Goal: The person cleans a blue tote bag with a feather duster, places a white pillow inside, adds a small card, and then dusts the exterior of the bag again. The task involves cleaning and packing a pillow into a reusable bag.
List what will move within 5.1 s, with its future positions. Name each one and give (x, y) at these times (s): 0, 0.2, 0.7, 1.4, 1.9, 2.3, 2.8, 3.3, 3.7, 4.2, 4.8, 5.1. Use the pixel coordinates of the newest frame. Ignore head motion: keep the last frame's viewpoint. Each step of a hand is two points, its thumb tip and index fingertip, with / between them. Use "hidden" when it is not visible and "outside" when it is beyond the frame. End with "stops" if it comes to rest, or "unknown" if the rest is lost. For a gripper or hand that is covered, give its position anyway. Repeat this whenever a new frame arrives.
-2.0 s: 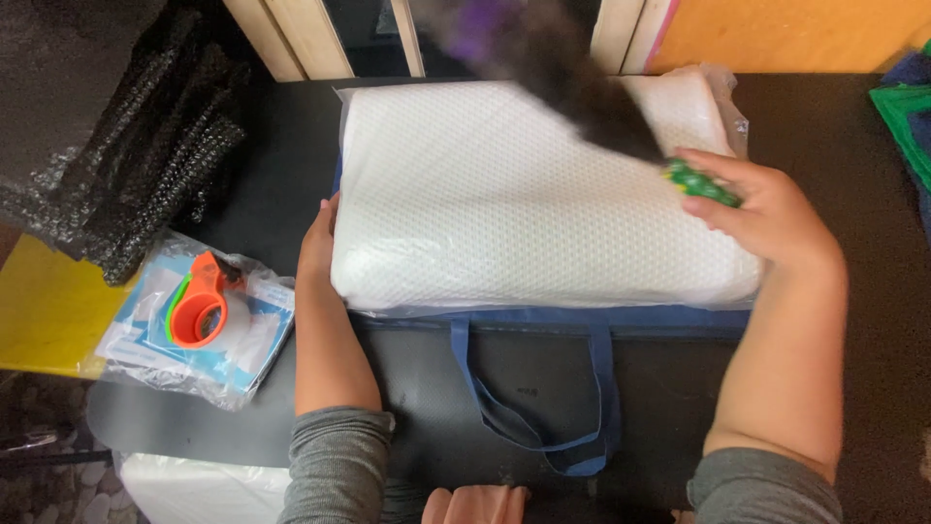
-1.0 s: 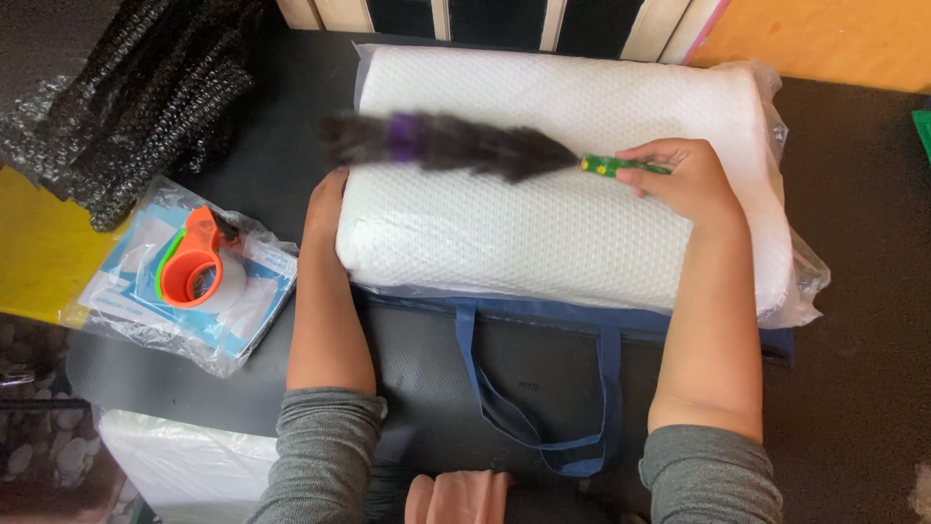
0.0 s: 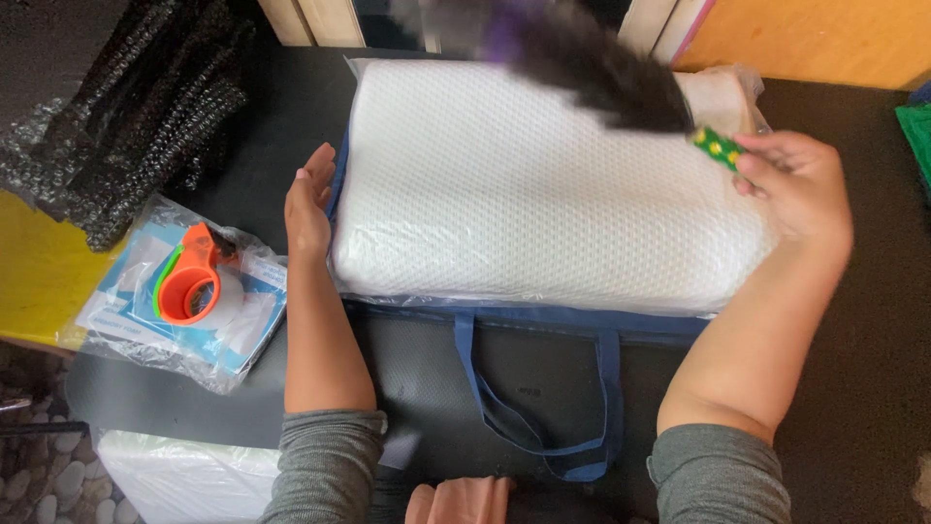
black feather duster with green handle: (618, 84) (610, 214) (643, 121) (620, 159) (772, 73) (739, 239) (779, 201) (866, 146) (752, 192) (910, 51) (724, 85) (607, 54)
white pillow in clear plastic wrap: (553, 186) (553, 186) (553, 186) (553, 186) (553, 186) (553, 186) (553, 186) (553, 186) (558, 174) (548, 179) (580, 187) (587, 190)
left hand: (301, 172)/(328, 150) (339, 178)/(346, 148) (391, 196)/(363, 153) (388, 196)/(368, 159) (387, 194)/(366, 158) (386, 191)/(364, 156) (384, 186)/(362, 153) (380, 183)/(363, 148) (337, 162)/(342, 163) (343, 171)/(352, 164) (380, 174)/(389, 158) (377, 176)/(391, 155)
right hand: (735, 165)/(737, 144) (767, 216)/(761, 197) (786, 190)/(786, 175) (779, 198)/(778, 182) (918, 168)/(916, 149) outside/(907, 210) outside outside/(903, 263) (909, 258)/(872, 246) outside (768, 95)/(763, 99) (685, 111)/(689, 98)

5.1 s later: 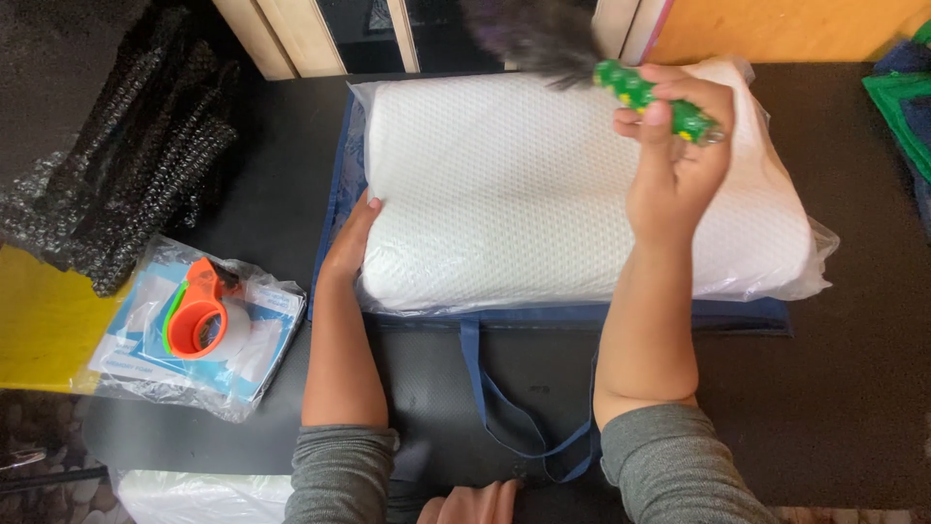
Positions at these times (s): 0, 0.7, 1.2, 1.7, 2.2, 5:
black feather duster with green handle: (582, 61) (637, 69) (751, 80) (454, 230) (410, 261) hidden
left hand: (375, 196)/(386, 175) (377, 199)/(390, 177) (374, 199)/(387, 176) (212, 232)/(236, 196) (227, 223)/(250, 190) (347, 193)/(362, 184)
right hand: (660, 106)/(662, 94) (690, 105)/(687, 97) (758, 93)/(756, 96) (540, 217)/(538, 196) (479, 281)/(466, 256) unknown

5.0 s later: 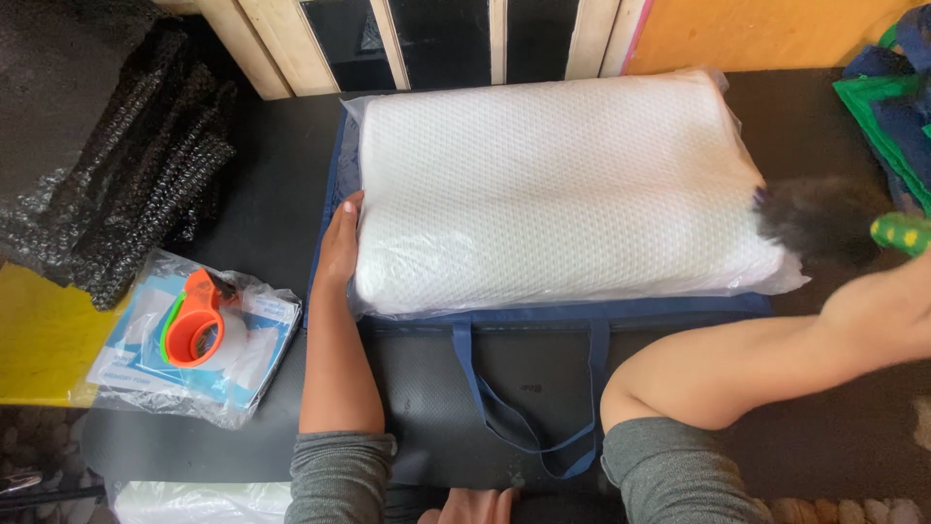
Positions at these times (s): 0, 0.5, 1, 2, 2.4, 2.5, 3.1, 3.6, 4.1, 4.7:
black feather duster with green handle: hidden hidden outside (557, 352) (708, 340) (583, 356) (867, 316) (881, 285) stops
white pillow in clear plastic wrap: (556, 194) (556, 194) (556, 194) (556, 194) (556, 194) (556, 194) (556, 194) (573, 193) (558, 142) (555, 198)
left hand: (347, 201)/(361, 194) (348, 204)/(362, 196) (359, 198)/(371, 189) (363, 198)/(374, 188) (363, 200)/(374, 189) (364, 200)/(374, 189) (364, 204)/(373, 193) (368, 210)/(368, 203) (222, 180)/(212, 92) (353, 213)/(341, 193)

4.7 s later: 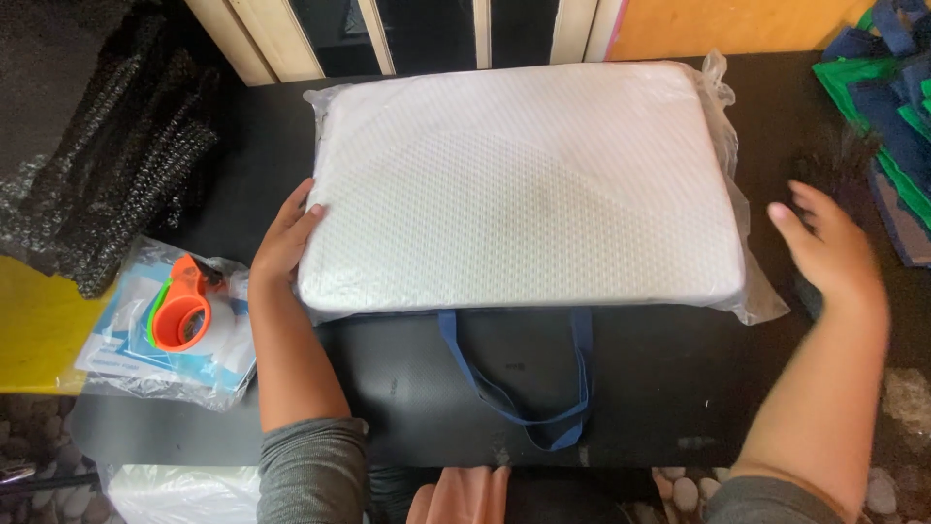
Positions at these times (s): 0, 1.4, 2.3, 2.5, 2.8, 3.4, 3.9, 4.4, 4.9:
black feather duster with green handle: (836, 175) (497, 94) (438, 223) (451, 158) (499, 129) (619, 85) (601, 98) (563, 167) (701, 114)
left hand: (319, 203)/(309, 182) (281, 203)/(313, 201) (286, 205)/(316, 193) (285, 208)/(312, 194) (283, 207)/(316, 194) (276, 205)/(313, 195) stops
right hand: (772, 217)/(795, 194) (564, 157)/(564, 126) (568, 196)/(568, 171) (564, 174)/(568, 153) (623, 159)/(623, 140) (722, 151)/(724, 138) (700, 149)/(704, 139) (698, 180)/(696, 169) (896, 151)/(874, 152)

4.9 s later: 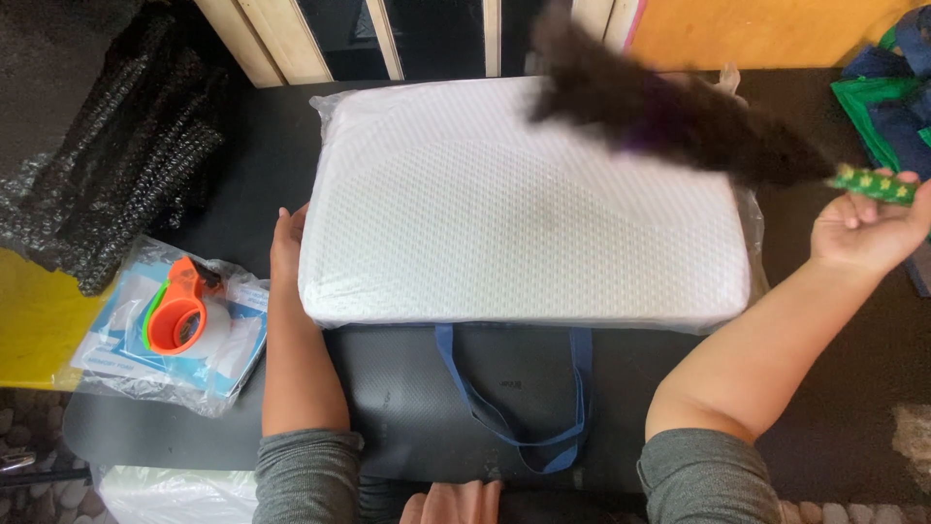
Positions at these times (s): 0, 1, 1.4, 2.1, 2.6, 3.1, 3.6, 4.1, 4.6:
black feather duster with green handle: (720, 134) (749, 151) (732, 282) (759, 77) (618, 90) (511, 94) (485, 85) (624, 73) (353, 168)
left hand: (283, 208)/(320, 201) (286, 203)/(322, 196) (287, 203)/(323, 197) (296, 201)/(333, 196) (295, 201)/(330, 197) (294, 201)/(332, 199) (290, 204)/(326, 201) (242, 217)/(270, 197) (209, 238)/(221, 212)
right hand: (928, 181)/(904, 180) (926, 233)/(895, 221) (907, 191)/(872, 192) (880, 129)/(865, 118) (656, 94)/(657, 82) (580, 103)/(580, 91) (554, 110)/(553, 103) (607, 104)/(606, 92) (405, 205)/(405, 189)

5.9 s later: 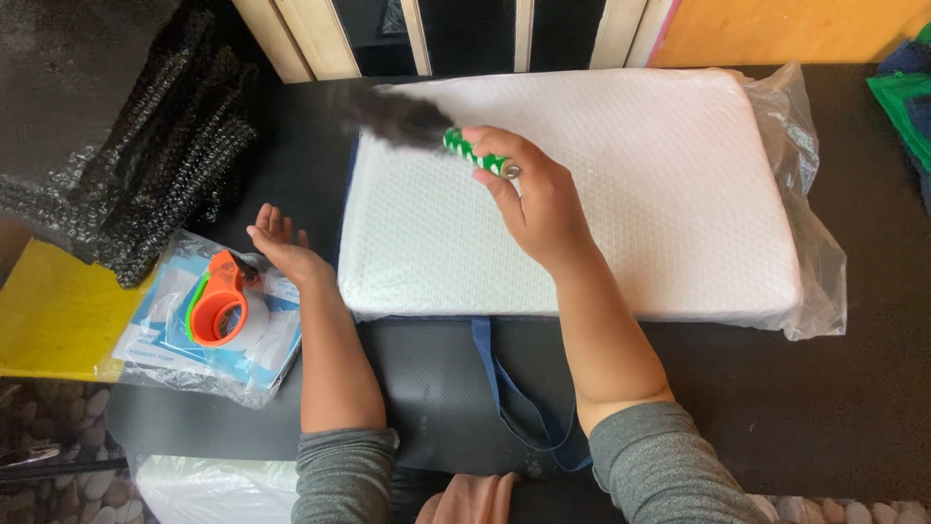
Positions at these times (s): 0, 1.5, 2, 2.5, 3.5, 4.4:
black feather duster with green handle: (433, 134) hidden (854, 187) outside (548, 357) (489, 335)
left hand: (252, 230)/(270, 206) (273, 217)/(304, 201) (278, 217)/(310, 202) (297, 212)/(329, 199) (305, 213)/(334, 206) (304, 209)/(332, 206)

